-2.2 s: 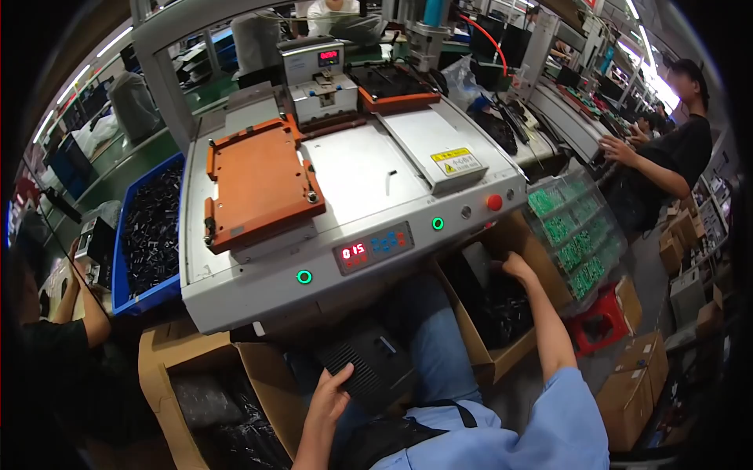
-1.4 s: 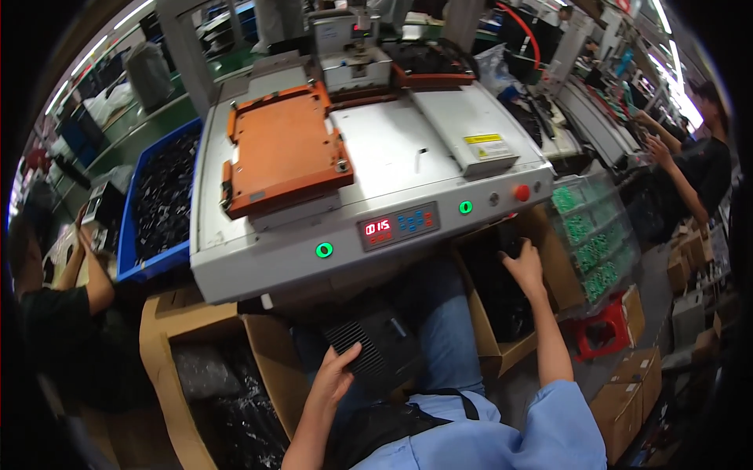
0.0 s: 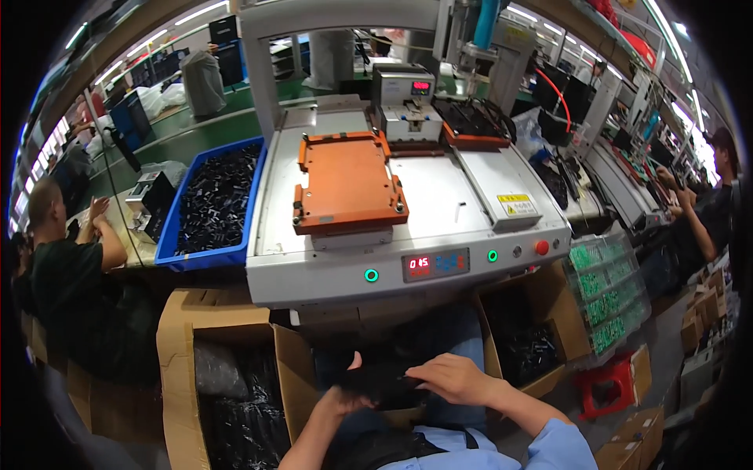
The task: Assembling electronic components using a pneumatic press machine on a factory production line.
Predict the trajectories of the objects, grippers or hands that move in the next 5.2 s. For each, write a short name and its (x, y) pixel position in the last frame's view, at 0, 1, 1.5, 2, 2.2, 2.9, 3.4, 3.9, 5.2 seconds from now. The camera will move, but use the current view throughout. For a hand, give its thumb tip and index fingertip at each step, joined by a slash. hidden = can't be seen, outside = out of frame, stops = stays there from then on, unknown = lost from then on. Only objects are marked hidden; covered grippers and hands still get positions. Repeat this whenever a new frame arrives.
black ribbed plastic housing panel: (382, 383) (345, 172) (361, 170) (343, 127) stops
black ribbed plastic housing panel: (473, 119) (473, 119) (473, 119) (473, 119) (473, 119) (473, 119) (473, 119) (473, 119) (543, 150)
left hand: (356, 354)/(388, 371) (355, 350)/(395, 366) (363, 352)/(399, 362) (361, 351)/(392, 361) (363, 354)/(393, 363) (362, 359)/(385, 363) (354, 358)/(377, 363) (352, 360)/(370, 361) (336, 361)/(348, 357)
right hand: (422, 391)/(412, 370) (388, 159)/(398, 169) (385, 129)/(407, 139) (371, 130)/(378, 136) (378, 129)/(385, 143) (391, 215)/(393, 200) (364, 307)/(369, 280) (539, 186)/(538, 189) (561, 152)/(558, 167)

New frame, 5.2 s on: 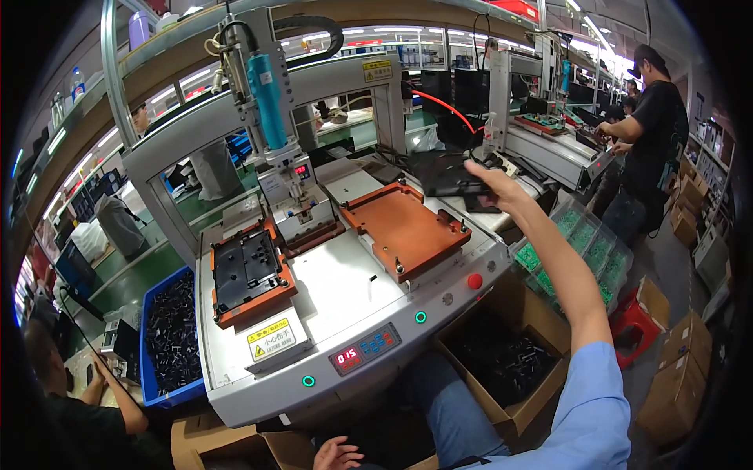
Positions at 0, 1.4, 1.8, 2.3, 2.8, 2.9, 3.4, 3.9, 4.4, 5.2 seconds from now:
black ribbed plastic housing panel: (449, 174) (478, 204) stops
black ribbed plastic housing panel: hidden hidden hidden hidden outside outside outside (390, 463) (380, 451) (377, 448)
small glossy black plastic insert: hidden hidden hidden (517, 337) (516, 347) (516, 351) (483, 351) (372, 444) (385, 433) (389, 456)
left hand: (331, 446)/(342, 439) outside outside outside outside outside outside (365, 448)/(372, 449) (369, 460)/(371, 452) (374, 464)/(374, 458)
right hand: (469, 166)/(474, 182) (483, 348)/(483, 339) (519, 363)/(518, 349) (524, 341)/(522, 339) (521, 356)/(523, 351) (519, 355)/(522, 350) (489, 358)/(487, 351) (389, 437)/(377, 434) (399, 429)/(392, 423) (401, 452)/(394, 445)

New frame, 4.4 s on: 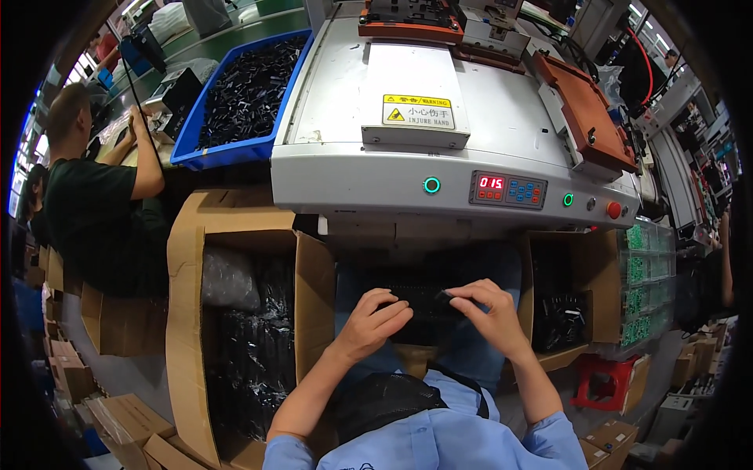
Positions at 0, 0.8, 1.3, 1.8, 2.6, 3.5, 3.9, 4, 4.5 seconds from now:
black ribbed plastic housing panel: (421, 315) (422, 310) (434, 380) (442, 291) (412, 291) (401, 310) (409, 322) (405, 323) (618, 189)
small smooth black cover plate: hidden hidden hidden hidden (567, 251) (425, 295) (432, 316) (427, 321) hidden
small glossy black plastic insert: (442, 297) (428, 327) hidden hidden (440, 292) hidden hidden hidden hidden
left hand: (398, 319)/(410, 311) (402, 327)/(410, 320) (408, 327)/(412, 311) (388, 302)/(409, 293) (399, 305)/(395, 285) (385, 286)/(399, 286) (390, 293)/(400, 292) (386, 289)/(400, 296) (375, 288)/(414, 336)
right hand: (459, 301)/(456, 291) (443, 330)/(441, 317) (412, 360)/(398, 346) (464, 276)/(462, 283) (564, 268)/(566, 266) (422, 325)/(428, 287) (425, 360)/(415, 309) (432, 362)/(417, 315) (642, 201)/(642, 185)

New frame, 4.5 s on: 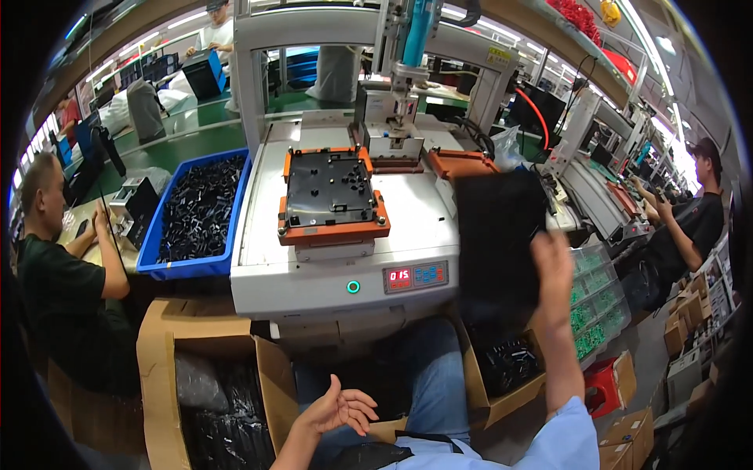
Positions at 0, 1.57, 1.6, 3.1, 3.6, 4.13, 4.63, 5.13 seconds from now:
black ribbed plastic housing panel: (331, 187) (331, 187) (331, 187) (331, 187) (331, 187) (329, 186) (464, 183) (543, 202)
black ribbed plastic housing panel: (500, 249) (468, 154) stops
left hand: (330, 375)/(374, 409) (332, 372)/(365, 391) (332, 373)/(365, 391) (336, 369)/(368, 387) (340, 370)/(370, 387) (336, 372)/(365, 385) (288, 372)/(300, 369) (255, 424)/(239, 409)
right hand: (538, 244)/(539, 230) (518, 172)/(526, 183) (522, 184)/(528, 195) (427, 231)/(432, 214) (372, 150)/(386, 154) (350, 189)/(377, 199) (500, 199)/(493, 209) (559, 225)/(556, 232)

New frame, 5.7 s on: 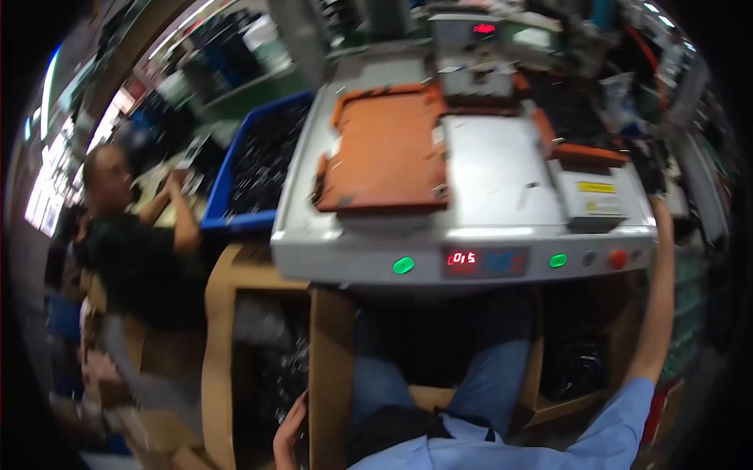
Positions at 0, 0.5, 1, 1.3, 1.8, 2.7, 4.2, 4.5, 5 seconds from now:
black ribbed plastic housing panel: hidden hidden (287, 387) (280, 389) (354, 345) (361, 365) (408, 366) (405, 361) (403, 363)
small glossy black plastic insert: hidden hidden hidden (576, 360) (607, 343) (390, 351) (438, 362) (438, 357) (436, 357)
left hand: (304, 402)/(310, 390) (301, 412)/(307, 406) (305, 418)/(297, 401) (276, 411)/(263, 399) (339, 356)/(337, 333) (382, 350)/(408, 348) (393, 367)/(395, 341) (391, 358)/(394, 335) unknown
right hand: (646, 194)/(646, 190) (633, 319)/(631, 310) (573, 369)/(579, 361) (572, 365)/(577, 359) (611, 348)/(617, 343) (394, 361)/(399, 352) (483, 334)/(489, 328) (557, 303)/(567, 288) (557, 302)/(564, 283)

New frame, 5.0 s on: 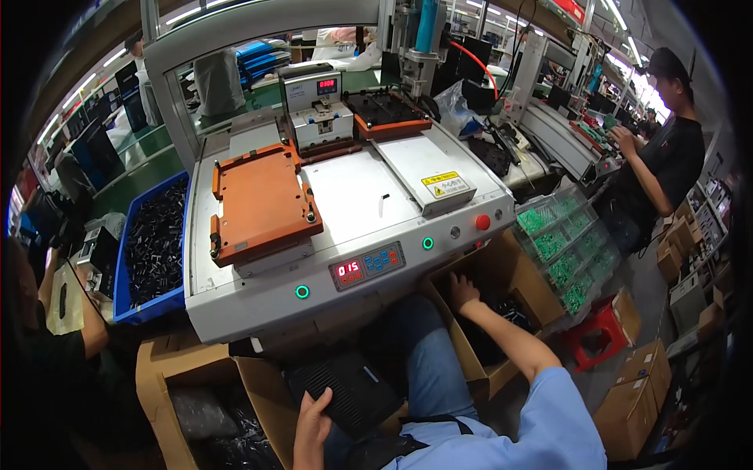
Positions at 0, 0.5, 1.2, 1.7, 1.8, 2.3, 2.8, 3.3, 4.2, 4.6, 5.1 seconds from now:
black ribbed plastic housing panel: (344, 392) (343, 395) (343, 392) (339, 391) (334, 391) (340, 406) (297, 220) (268, 180) (265, 192) stops
small smooth black cover plate: hidden (476, 272) (482, 263) (344, 358) (337, 359) (356, 403) hidden hidden hidden hidden hidden
right hand: (456, 291)/(454, 273) (466, 280)/(478, 272) (473, 279)/(496, 260) (343, 373)/(339, 345) (339, 380)/(334, 354) (386, 411)/(357, 389) (363, 154)/(354, 162) (305, 155)/(316, 156) (293, 137)/(305, 144) (308, 160)/(325, 168) (318, 213)/(315, 208)

